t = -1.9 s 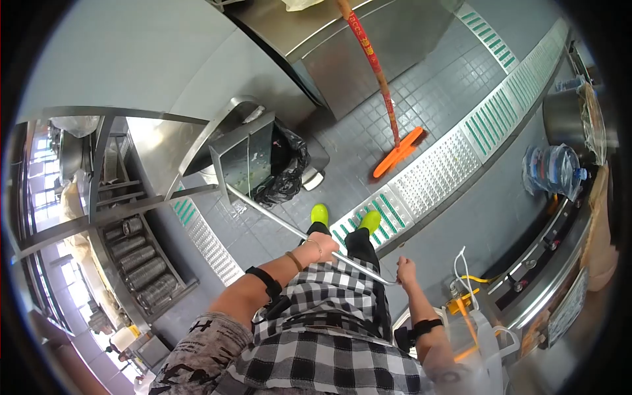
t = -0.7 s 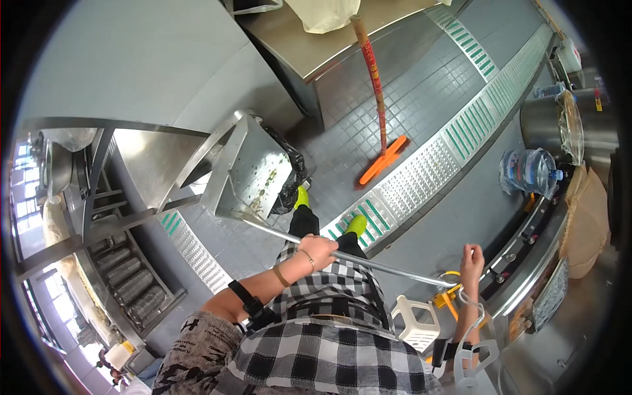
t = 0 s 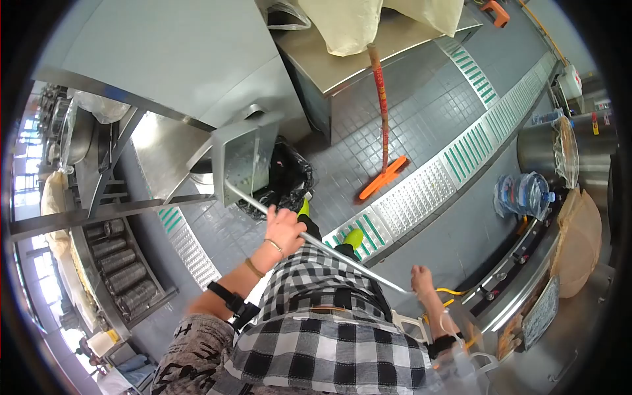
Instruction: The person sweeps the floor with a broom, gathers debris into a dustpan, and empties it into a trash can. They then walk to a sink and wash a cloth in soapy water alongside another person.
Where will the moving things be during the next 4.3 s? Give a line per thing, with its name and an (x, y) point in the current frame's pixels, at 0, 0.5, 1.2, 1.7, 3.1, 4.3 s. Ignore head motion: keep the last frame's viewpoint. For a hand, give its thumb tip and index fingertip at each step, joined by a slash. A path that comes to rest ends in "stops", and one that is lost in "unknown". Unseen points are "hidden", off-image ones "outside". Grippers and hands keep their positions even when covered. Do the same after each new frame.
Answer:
long-handled metal dustpan: (245, 158) (250, 174) (244, 172) (252, 174) (243, 168) (229, 178)
orange broom with red handle: (383, 178) (383, 178) (377, 178) (391, 194) (311, 170) (281, 157)
left hand: (299, 240)/(300, 233) (263, 217)/(267, 216) (277, 216)/(278, 221) (262, 205)/(265, 210) (238, 214)/(246, 219) (230, 211)/(236, 219)
right hand: (414, 266)/(413, 271) (399, 275)/(398, 277) (366, 65)/(372, 67) (435, 273)/(440, 277) (381, 345)/(384, 343) (330, 357)/(333, 355)

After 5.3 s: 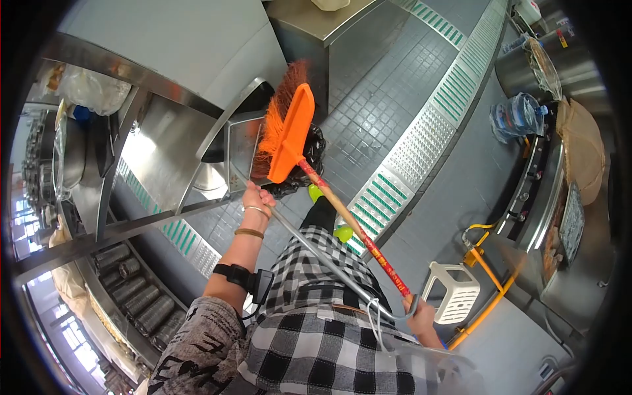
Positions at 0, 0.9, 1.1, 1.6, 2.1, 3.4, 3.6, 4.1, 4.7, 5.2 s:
long-handled metal dustpan: (247, 151) (255, 151) (259, 151) (248, 128) (259, 131) (360, 125) (361, 115) (354, 124) stops
orange broom with red handle: (289, 131) (337, 138) (334, 132) (325, 112) (365, 138) (425, 96) (413, 96) (392, 94) (375, 96) (375, 96)
steel pedal trash can with hinged lid: (267, 143) (267, 143) (267, 143) (267, 143) (267, 143) (267, 143) (267, 143) (267, 143) (271, 151) (243, 143)
left hand: (248, 181)/(258, 188) (246, 184)/(256, 190) (251, 185)/(261, 191) (238, 177)/(250, 184) (247, 183)/(261, 191) (384, 97)/(385, 98) (388, 77)/(388, 78) (370, 115)/(363, 117) (263, 187)/(263, 200) (222, 186)/(224, 182)
right hand: (406, 304)/(411, 302) (407, 311)/(411, 310) (414, 320)/(417, 319) (412, 289)/(418, 289) (415, 310)/(415, 315) (480, 147)/(475, 132) (457, 100)/(452, 95) (382, 20)/(378, 27) (314, 129)/(319, 133) (278, 86)/(284, 97)

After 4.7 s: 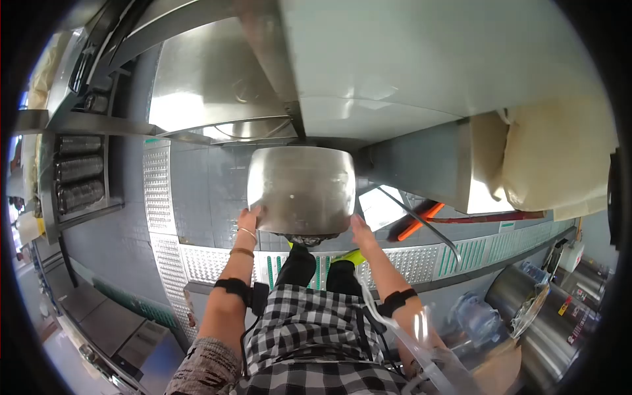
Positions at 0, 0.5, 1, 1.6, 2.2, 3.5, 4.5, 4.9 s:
steel pedal trash can with hinged lid: (301, 191) (289, 180) (280, 163) (300, 174) (300, 174) (300, 174) (300, 174) (304, 182)
black trash bag: (308, 239) (308, 239) (308, 239) (301, 196) (300, 195) (299, 193) (302, 197) (304, 232)
left hand: (258, 205)/(247, 208) (223, 179)/(229, 177) (213, 117)/(219, 112) (259, 164)/(256, 161) (263, 157)/(263, 156) (278, 163)/(277, 162) (255, 169)/(253, 170) (245, 170)/(245, 167)
right hand: (355, 217)/(353, 216) (384, 168)/(372, 173) (382, 165)/(381, 157) (347, 170)/(351, 168) (341, 167)/(344, 164) (340, 159)/(342, 157) (352, 162)/(354, 158) (362, 153)/(360, 154)

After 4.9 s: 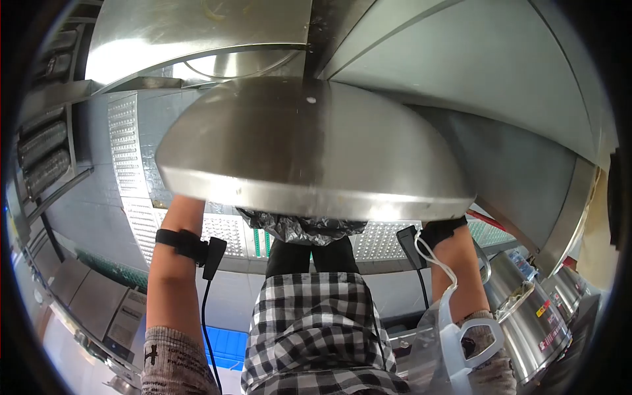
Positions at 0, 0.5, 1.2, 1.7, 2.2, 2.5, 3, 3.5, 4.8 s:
steel pedal trash can with hinged lid: (312, 158) (303, 171) (285, 201) stops
black trash bag: (304, 225) (298, 243) (287, 273) hidden hidden hidden hidden hidden hidden
brown cloth: hidden hidden (176, 285) (176, 285) (176, 285) (176, 285) (176, 285) (176, 285) (151, 328)
gray scouring rag: hidden hidden hidden (186, 298) (186, 298) (186, 298) (186, 298) (186, 298) (181, 363)
left hand: (218, 132)/(218, 127) (228, 122)/(228, 117) (259, 361)/(255, 337) (192, 372)/(202, 351) (239, 385)/(231, 374) outside/(248, 392) (230, 390)/(234, 383) (185, 364)/(187, 361) (184, 368)/(183, 368)
right hand: (395, 116)/(390, 116) (386, 117)/(382, 115) (380, 311)/(385, 307) (180, 296)/(199, 277) (144, 305)/(152, 285) (164, 322)/(170, 303) (177, 361)/(180, 351) (145, 328)/(146, 323) (146, 335)/(146, 329)

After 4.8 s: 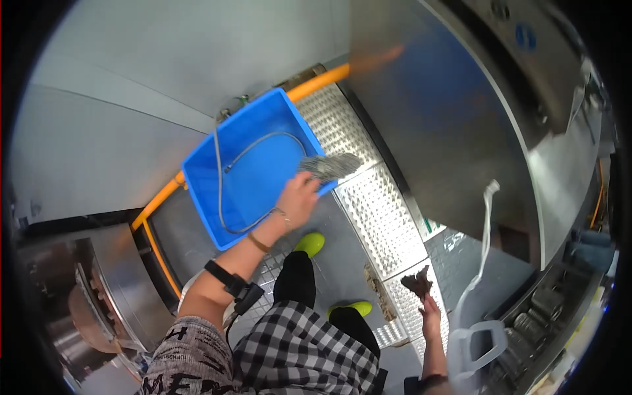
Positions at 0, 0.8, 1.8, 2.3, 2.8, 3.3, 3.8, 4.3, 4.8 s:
brown cloth: (418, 283) (450, 373) outside outside outside outside outside outside outside
left hand: (313, 196)/(316, 182) (215, 258)/(216, 251) (504, 378)/(502, 373) outside/(480, 393) (501, 388)/(500, 385) outside outside unknown
right hand: (428, 301)/(427, 294) outside outside outside outside outside outside outside outside

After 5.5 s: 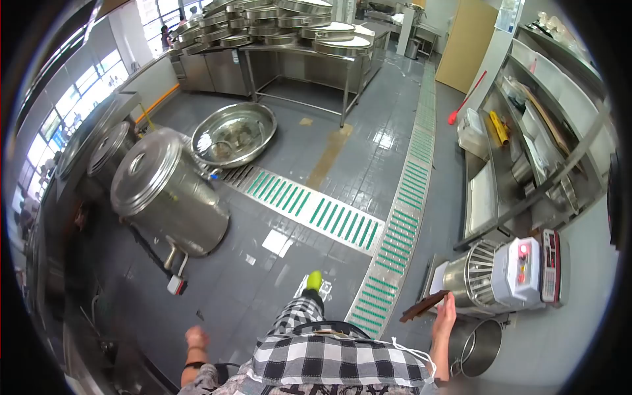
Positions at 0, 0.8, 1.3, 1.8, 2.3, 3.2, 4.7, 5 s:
brown cloth: (424, 306) (443, 135) (439, 90) (440, 68) (435, 52) (434, 42) (447, 38) (448, 34)
left hand: (197, 326)/(199, 326) (357, 113)/(355, 116) (335, 115)/(333, 116) (395, 56)/(395, 58) (397, 47)/(397, 48) (404, 37)/(404, 38) (440, 17)/(440, 15) (431, 24)/(430, 23)
right hand: (451, 302)/(451, 293) (459, 130)/(458, 134) (454, 89)/(454, 94) (448, 65)/(448, 68) (445, 51)/(445, 54) (441, 41)/(441, 44) (450, 37)/(450, 38) (451, 33)/(451, 34)

